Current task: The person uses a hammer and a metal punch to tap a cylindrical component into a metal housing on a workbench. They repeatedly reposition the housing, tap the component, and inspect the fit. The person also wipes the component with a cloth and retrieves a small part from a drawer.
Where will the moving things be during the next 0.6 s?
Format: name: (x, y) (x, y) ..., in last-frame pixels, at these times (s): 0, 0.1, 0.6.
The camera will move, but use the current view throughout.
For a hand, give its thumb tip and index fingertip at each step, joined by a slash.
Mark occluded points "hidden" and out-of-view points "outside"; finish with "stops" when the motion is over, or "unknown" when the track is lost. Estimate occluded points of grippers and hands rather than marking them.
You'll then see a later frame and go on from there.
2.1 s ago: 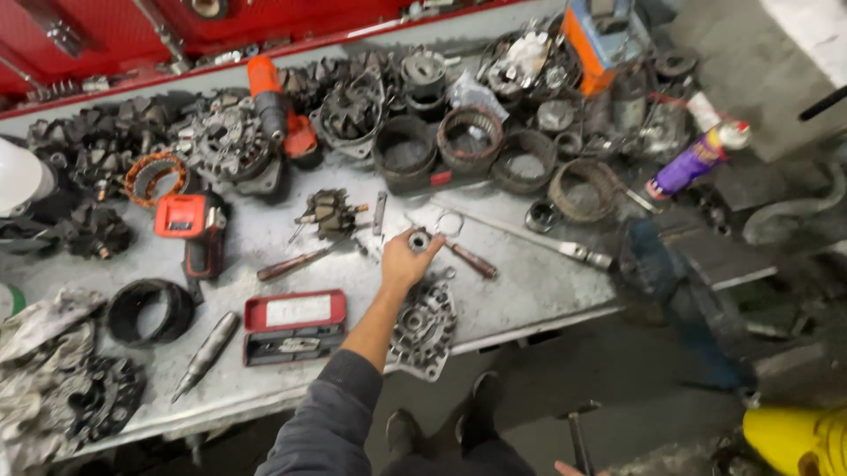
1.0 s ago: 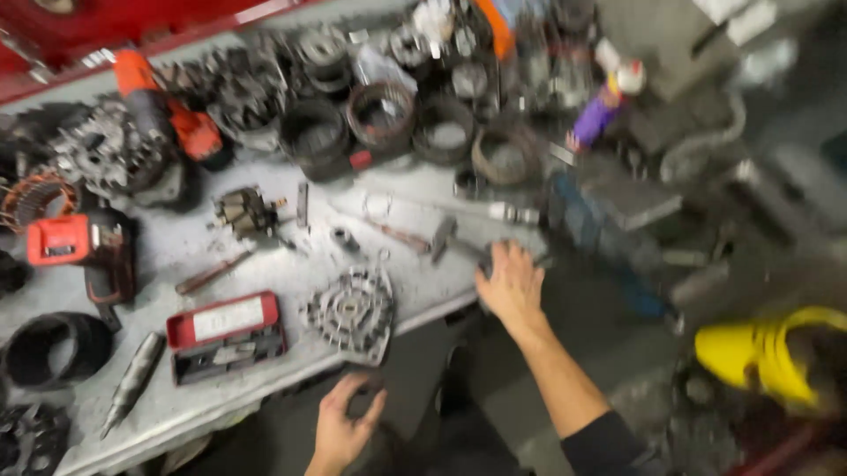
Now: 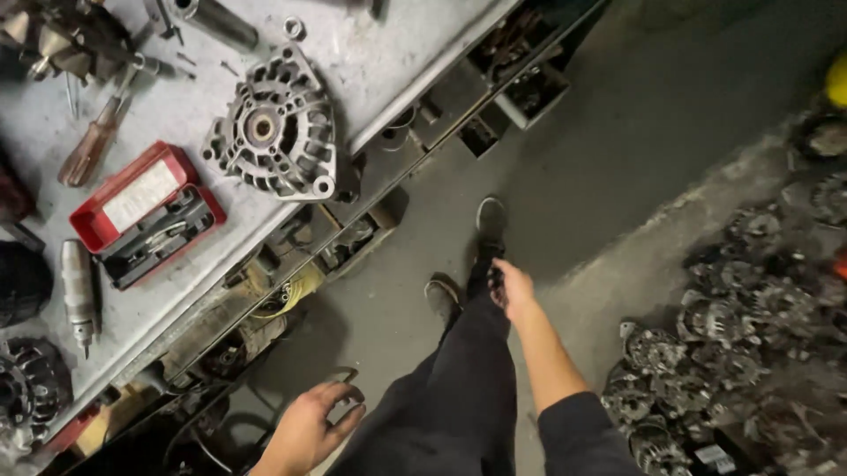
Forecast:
left hand: (358, 413)/(357, 405) (354, 415)/(352, 407) (369, 304)/(346, 302)
right hand: (499, 262)/(494, 273) (504, 255)/(498, 267) (511, 287)/(508, 295)

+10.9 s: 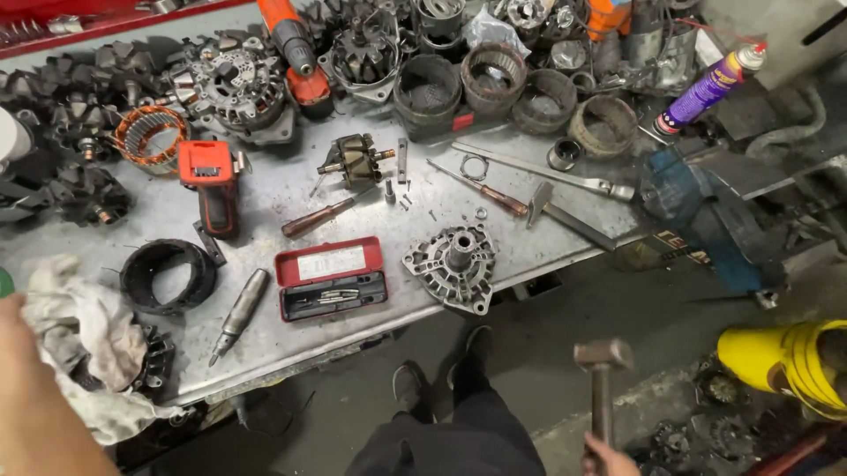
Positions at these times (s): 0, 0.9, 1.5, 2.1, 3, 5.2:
large sledge hammer: (602, 386) (662, 205) (588, 155) (506, 259) (515, 278) hidden
cylindrical steel socket punch: (461, 250) (478, 250) (482, 254) (476, 258) (476, 266) (392, 224)
dirty white cloth: (82, 341) (75, 367) stops
left hand: (13, 298)/(30, 289) (481, 261)/(459, 240) (482, 273)/(444, 227) (485, 277)/(456, 226) (488, 274)/(470, 247) (421, 221)/(398, 217)
right hand: (589, 433)/(588, 452) (650, 346)/(654, 335) (598, 305)/(602, 295) (550, 346)/(568, 353) (545, 362)/(567, 374) unknown

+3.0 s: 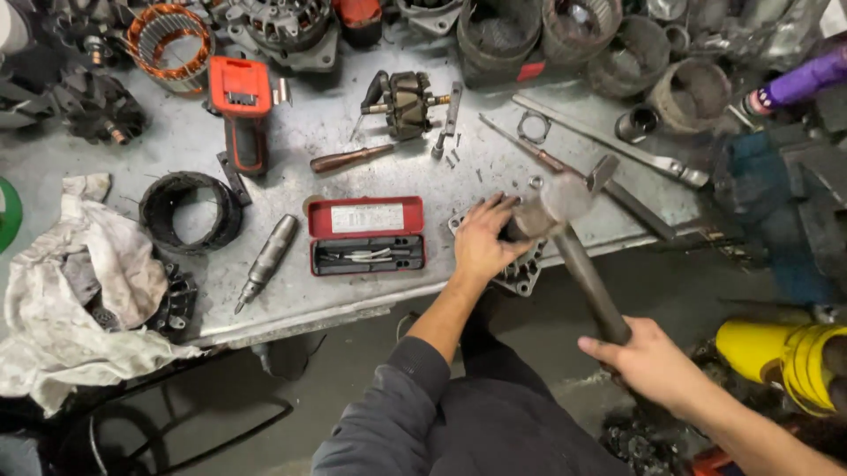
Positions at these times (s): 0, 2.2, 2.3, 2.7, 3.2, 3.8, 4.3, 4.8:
large sledge hammer: (577, 255) hidden hidden hidden (707, 342) (731, 181) (767, 148) (722, 150)
cylindrical steel socket punch: (511, 229) (432, 174) (433, 170) (438, 179) (453, 163) stops
silver alternator end housing: (504, 254) (504, 254) (504, 254) (504, 254) (504, 254) (503, 225) (520, 202) (503, 217)
left hand: (533, 242)/(517, 210) (468, 175)/(442, 166) (468, 171)/(441, 161) (465, 181)/(438, 166) (506, 314)/(541, 253) (544, 270)/(552, 259) (539, 212)/(514, 170) (477, 230)/(452, 181)

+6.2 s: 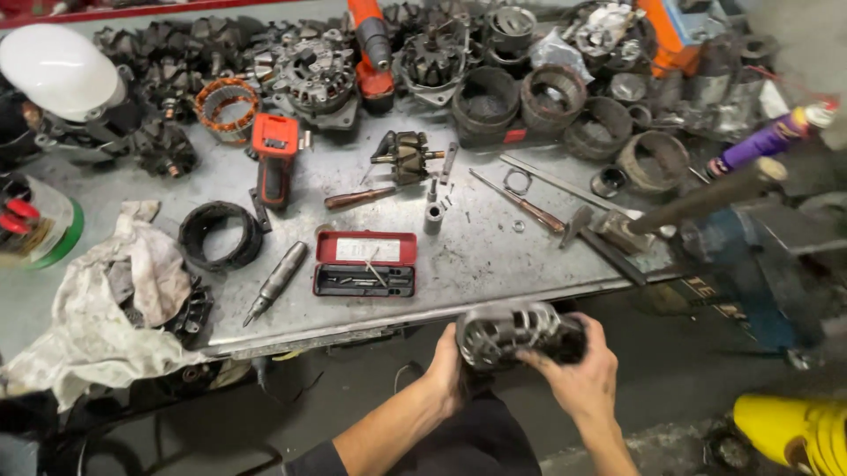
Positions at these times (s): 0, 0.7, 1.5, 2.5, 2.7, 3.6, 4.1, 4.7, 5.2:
cylindrical steel socket punch: (434, 218) (434, 218) (434, 218) (434, 218) (434, 218) (434, 218) (434, 218) (420, 208) (502, 243)
silver alternator end housing: (516, 336) (486, 329) (497, 310) (488, 282) stops
left hand: (468, 329)/(498, 339) (432, 324)/(481, 360) (468, 332)/(493, 366) (504, 317)/(503, 329) (505, 312)/(504, 324) (511, 302)/(512, 317) (455, 259)/(433, 256) (438, 211)/(414, 209) (516, 255)/(492, 230)
right hand: (519, 357)/(570, 318) (514, 321)/(541, 300) (522, 322)/(545, 307) (521, 278)/(523, 249) (517, 272)/(518, 246) (591, 279)/(608, 260) (604, 294)/(620, 279) (608, 369)/(614, 361) (595, 386)/(600, 374)

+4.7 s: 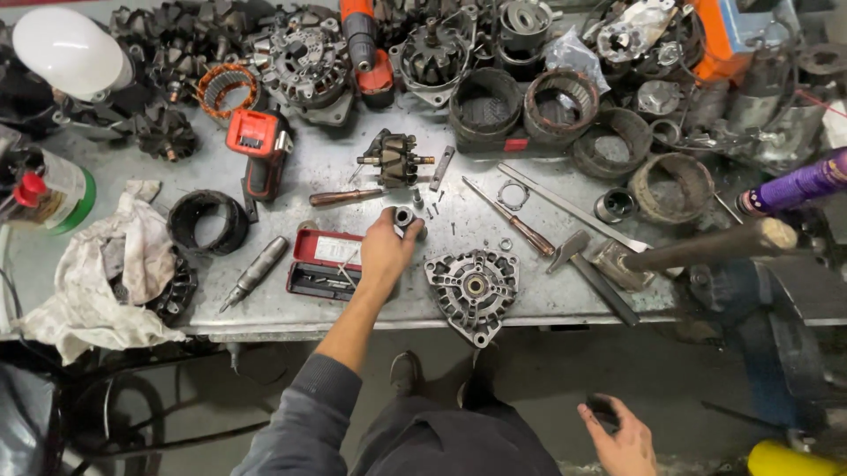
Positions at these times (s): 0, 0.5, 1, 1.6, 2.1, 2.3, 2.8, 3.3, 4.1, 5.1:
small black-handled hammer: (588, 272) (588, 272) (588, 272) (585, 273) (581, 270) (586, 278) (564, 299) (513, 313) (600, 311) (562, 268)
cylindrical steel socket punch: (402, 221) (478, 270) (484, 282) (475, 280) (475, 280) (475, 280) (478, 280) (489, 274) (475, 271) (485, 287)
left hand: (420, 227)/(399, 220) (489, 285)/(472, 254) (490, 300)/(481, 259) (417, 306)/(411, 291) (400, 319)/(397, 313) (414, 317)/(411, 309) (496, 292)/(483, 268) (498, 292)/(489, 265) (500, 292)/(487, 260) (503, 298)/(492, 267)
right hand: (582, 413)/(594, 405) (563, 429)/(573, 416) (573, 412)/(593, 395) (610, 323)/(611, 298) (593, 311)/(612, 307) (578, 315)/(600, 322) (542, 346)/(560, 371) (518, 356)/(538, 377) (583, 357)/(605, 387) (540, 336)/(569, 359)

